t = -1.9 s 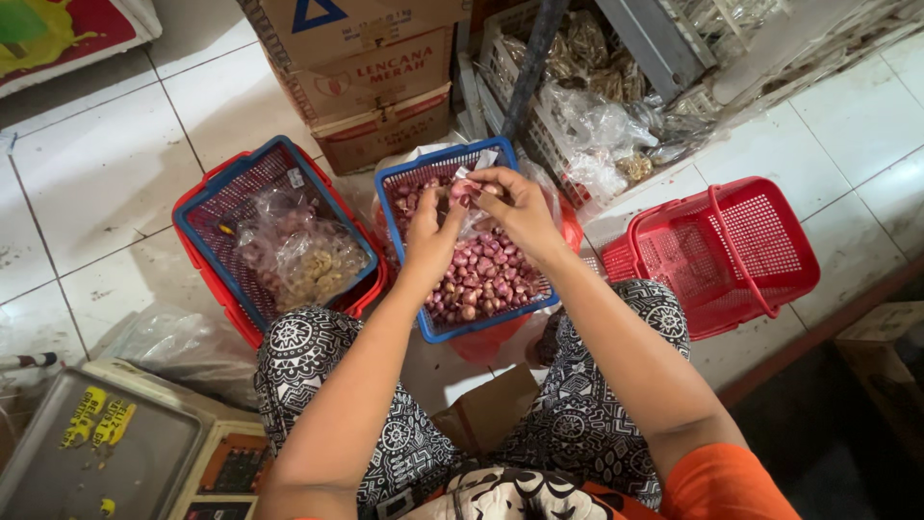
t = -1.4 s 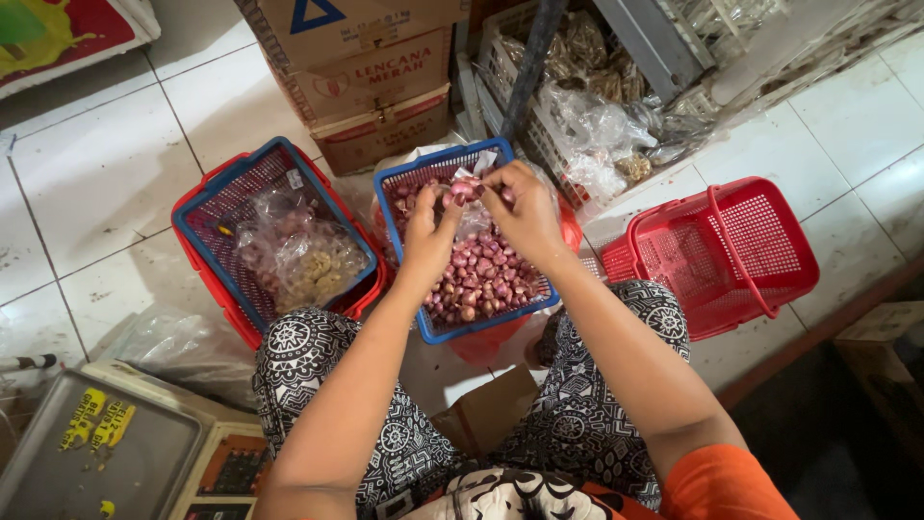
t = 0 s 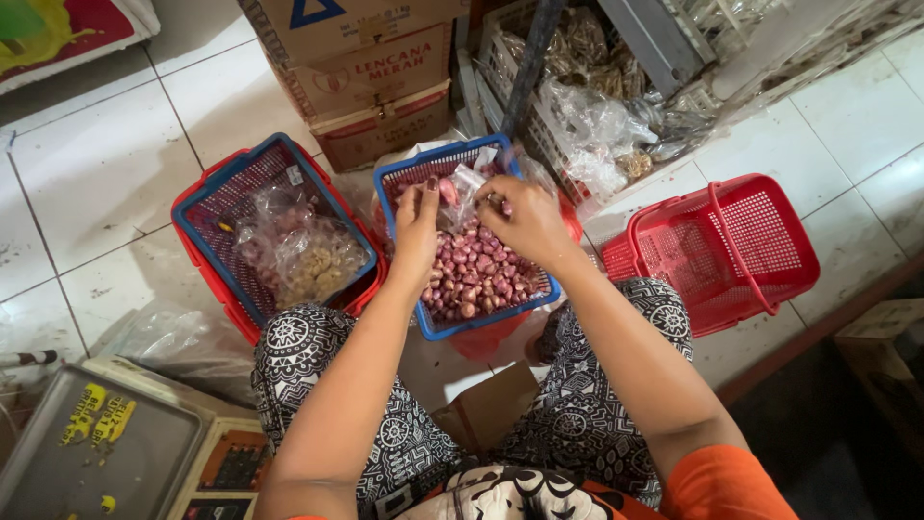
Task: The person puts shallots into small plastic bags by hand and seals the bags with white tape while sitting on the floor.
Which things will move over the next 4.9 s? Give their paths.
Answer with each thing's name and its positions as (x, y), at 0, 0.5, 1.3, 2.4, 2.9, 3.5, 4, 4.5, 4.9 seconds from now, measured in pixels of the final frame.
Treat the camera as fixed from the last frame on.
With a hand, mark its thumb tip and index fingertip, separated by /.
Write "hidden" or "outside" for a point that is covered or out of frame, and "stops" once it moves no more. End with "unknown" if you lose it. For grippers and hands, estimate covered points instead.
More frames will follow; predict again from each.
small clear plastic bag: (459, 212) (455, 220) (462, 220) (464, 212) (470, 226) (466, 227) (468, 224) (472, 228) (469, 233)
handful of shallots: (450, 192) (469, 200) (475, 201) (447, 193) (476, 196) (471, 197) (468, 197) (485, 208) (486, 211)
left hand: (429, 185)/(443, 192) (439, 188)/(448, 186) (455, 193)/(460, 191) (429, 190)/(445, 197) (460, 208)/(463, 197) (462, 206)/(459, 188) (461, 204)/(463, 196) (463, 205)/(465, 203) (461, 207)/(465, 206)
right hand: (482, 211)/(481, 200) (473, 215)/(474, 203) (476, 212)/(479, 198) (503, 200)/(498, 189) (473, 205)/(474, 182) (473, 212)/(471, 194) (480, 210)/(476, 198) (479, 213)/(476, 200) (478, 220)/(480, 208)

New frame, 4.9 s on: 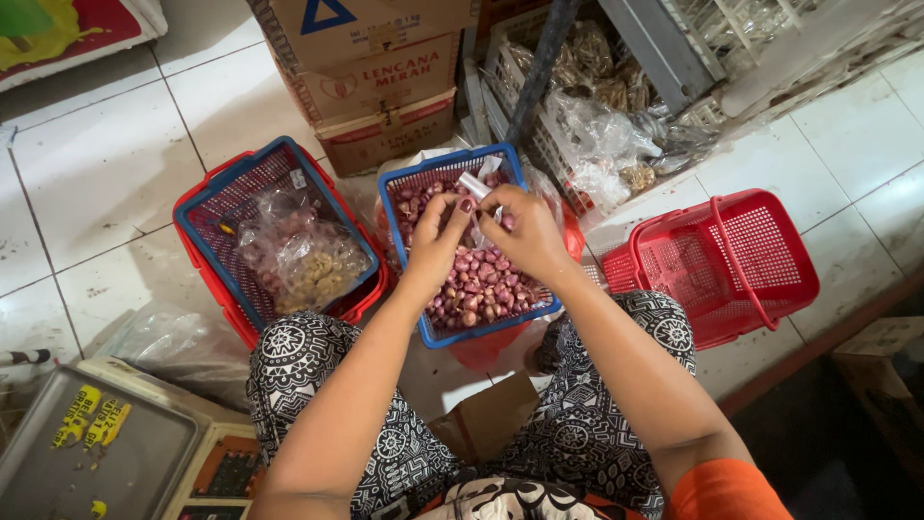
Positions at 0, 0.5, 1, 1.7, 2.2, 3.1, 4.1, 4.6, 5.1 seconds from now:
small clear plastic bag: (474, 234) (475, 245) (483, 253) (490, 236) (470, 249) (462, 193) (463, 210) (438, 203) (391, 185)
handful of shallots: (491, 212) (500, 223) (491, 220) (514, 219) (485, 222) (499, 219) (477, 217) hidden hidden
left hand: (466, 207)/(470, 206) (469, 214)/(471, 213) (463, 209)/(474, 216) (452, 202)/(465, 202) (460, 209)/(469, 215) (458, 217)/(448, 191) (462, 210)/(466, 202) (411, 184)/(414, 179) (374, 175)/(374, 169)
right hand: (484, 221)/(486, 209) (488, 233)/(487, 216) (479, 234)/(478, 207) (503, 200)/(492, 193) (474, 240)/(471, 206) (492, 204)/(481, 198) (488, 205)/(477, 198) (501, 189)/(484, 180) (445, 276)/(427, 248)

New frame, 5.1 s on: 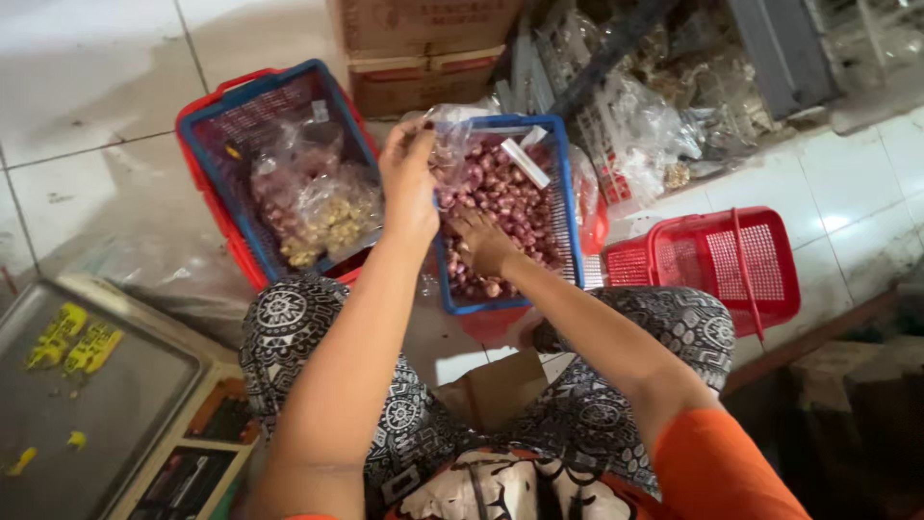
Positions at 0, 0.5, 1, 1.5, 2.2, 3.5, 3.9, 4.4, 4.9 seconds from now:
small clear plastic bag: (445, 147) (444, 133) (463, 150) (451, 162) (490, 161) (531, 209) stops
handful of shallots: hidden hidden hidden (508, 250) (571, 160) (563, 161) (572, 169) stops
left hand: (430, 132)/(430, 125) (425, 123)/(423, 117) (441, 138)/(439, 132) (431, 144)/(429, 135) (472, 136)/(469, 131) (540, 171)/(539, 151) (536, 157)/(536, 161) (532, 169)/(524, 153) (536, 170)/(523, 154)
right hand: (460, 251)/(445, 219) (458, 252)/(456, 220) (474, 276)/(479, 256) (495, 274)/(499, 249) (574, 126)/(568, 132) (553, 172)/(542, 161) (562, 170)/(555, 163) (559, 167)/(552, 156) (553, 166)/(553, 158)

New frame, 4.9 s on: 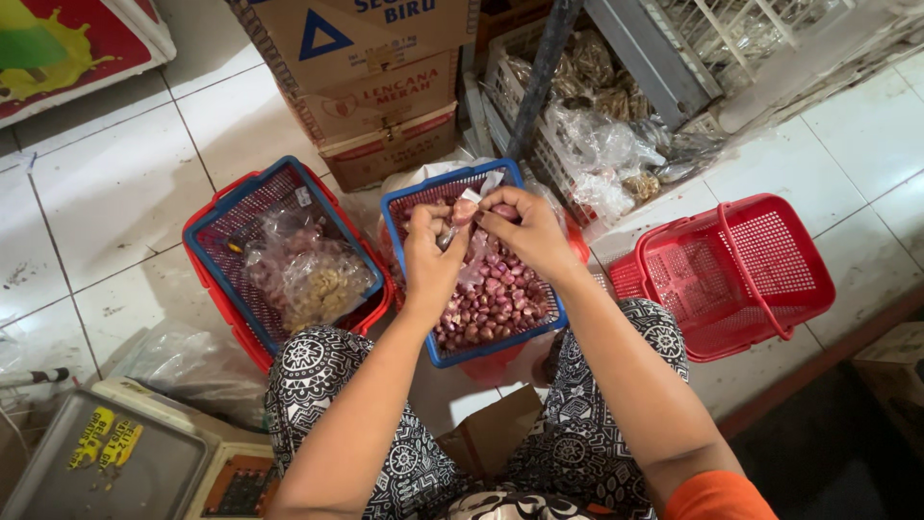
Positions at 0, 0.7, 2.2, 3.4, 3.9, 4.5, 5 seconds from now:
left hand: (467, 226)/(452, 215) (467, 231)/(449, 215) (452, 213)/(461, 208) (469, 229)/(465, 209) stops
right hand: (481, 219)/(480, 212) (486, 218)/(487, 213) (501, 207)/(497, 199) (491, 214)/(492, 205) (486, 217)/(477, 203) (492, 215)/(493, 206) (489, 221)/(482, 209)

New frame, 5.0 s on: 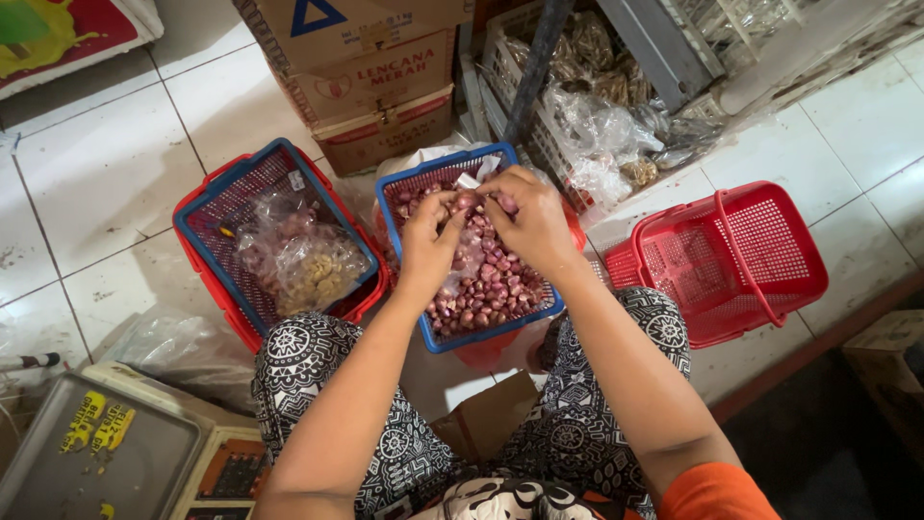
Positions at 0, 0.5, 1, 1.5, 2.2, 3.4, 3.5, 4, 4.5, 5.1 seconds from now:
handful of shallots: (504, 204) (491, 207) (497, 202) (500, 202) (518, 226) (508, 218) (508, 218) (507, 208) (516, 195) (514, 196)
left hand: (465, 211)/(462, 196) (464, 215)/(455, 202) (468, 214)/(459, 200) (457, 209)/(454, 189) (460, 212)/(464, 193) (452, 203)/(467, 194) (450, 202)/(466, 193) (447, 203)/(462, 195) (444, 199)/(457, 193) (452, 202)/(469, 203)
right hand: (490, 204)/(483, 192) (482, 206)/(484, 198) (495, 199)/(496, 186) (500, 202)/(494, 191) (497, 202)/(496, 203) (493, 202)/(491, 203) (492, 203)/(489, 203) (492, 206)/(490, 209) (501, 203)/(489, 190) (496, 197)/(494, 190)

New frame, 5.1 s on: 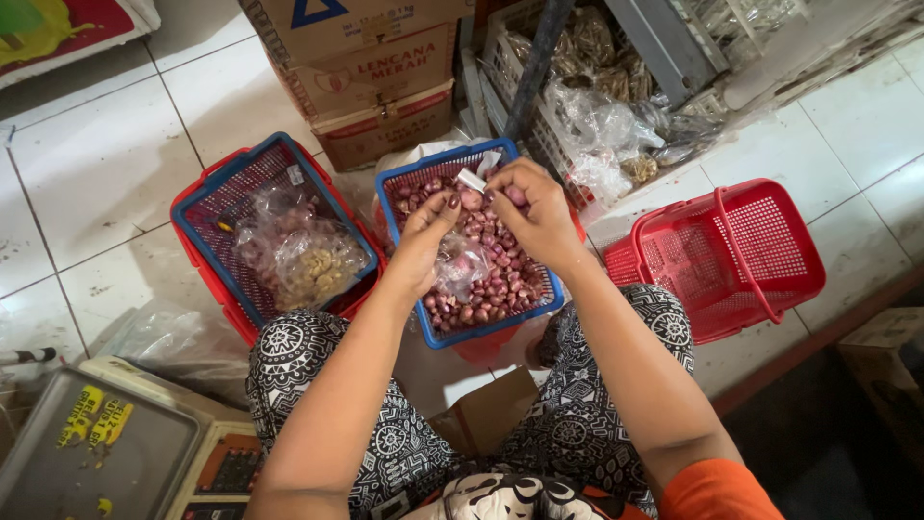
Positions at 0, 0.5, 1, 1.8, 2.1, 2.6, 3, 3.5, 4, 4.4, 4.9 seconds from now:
handful of shallots: (514, 195) (517, 194) (514, 194) (506, 208) (506, 207) (498, 212) (497, 211) (505, 209) (513, 201) (507, 210) (502, 208)
left hand: (453, 201)/(469, 202) (463, 209)/(470, 203) (469, 211)/(474, 204) (464, 205)/(467, 187) (463, 209)/(464, 187) (470, 217)/(468, 194) (467, 219)/(471, 197) (445, 200)/(460, 195) stops
right hand: (497, 196)/(494, 189) (494, 202)/(492, 193) (499, 194)/(501, 190) (492, 212)/(482, 203) (488, 213)/(480, 205) (489, 204)/(488, 207) (490, 198)/(483, 208) (482, 215)/(483, 206) (498, 202)/(499, 191) (484, 214)/(477, 196) (487, 208)/(488, 200)

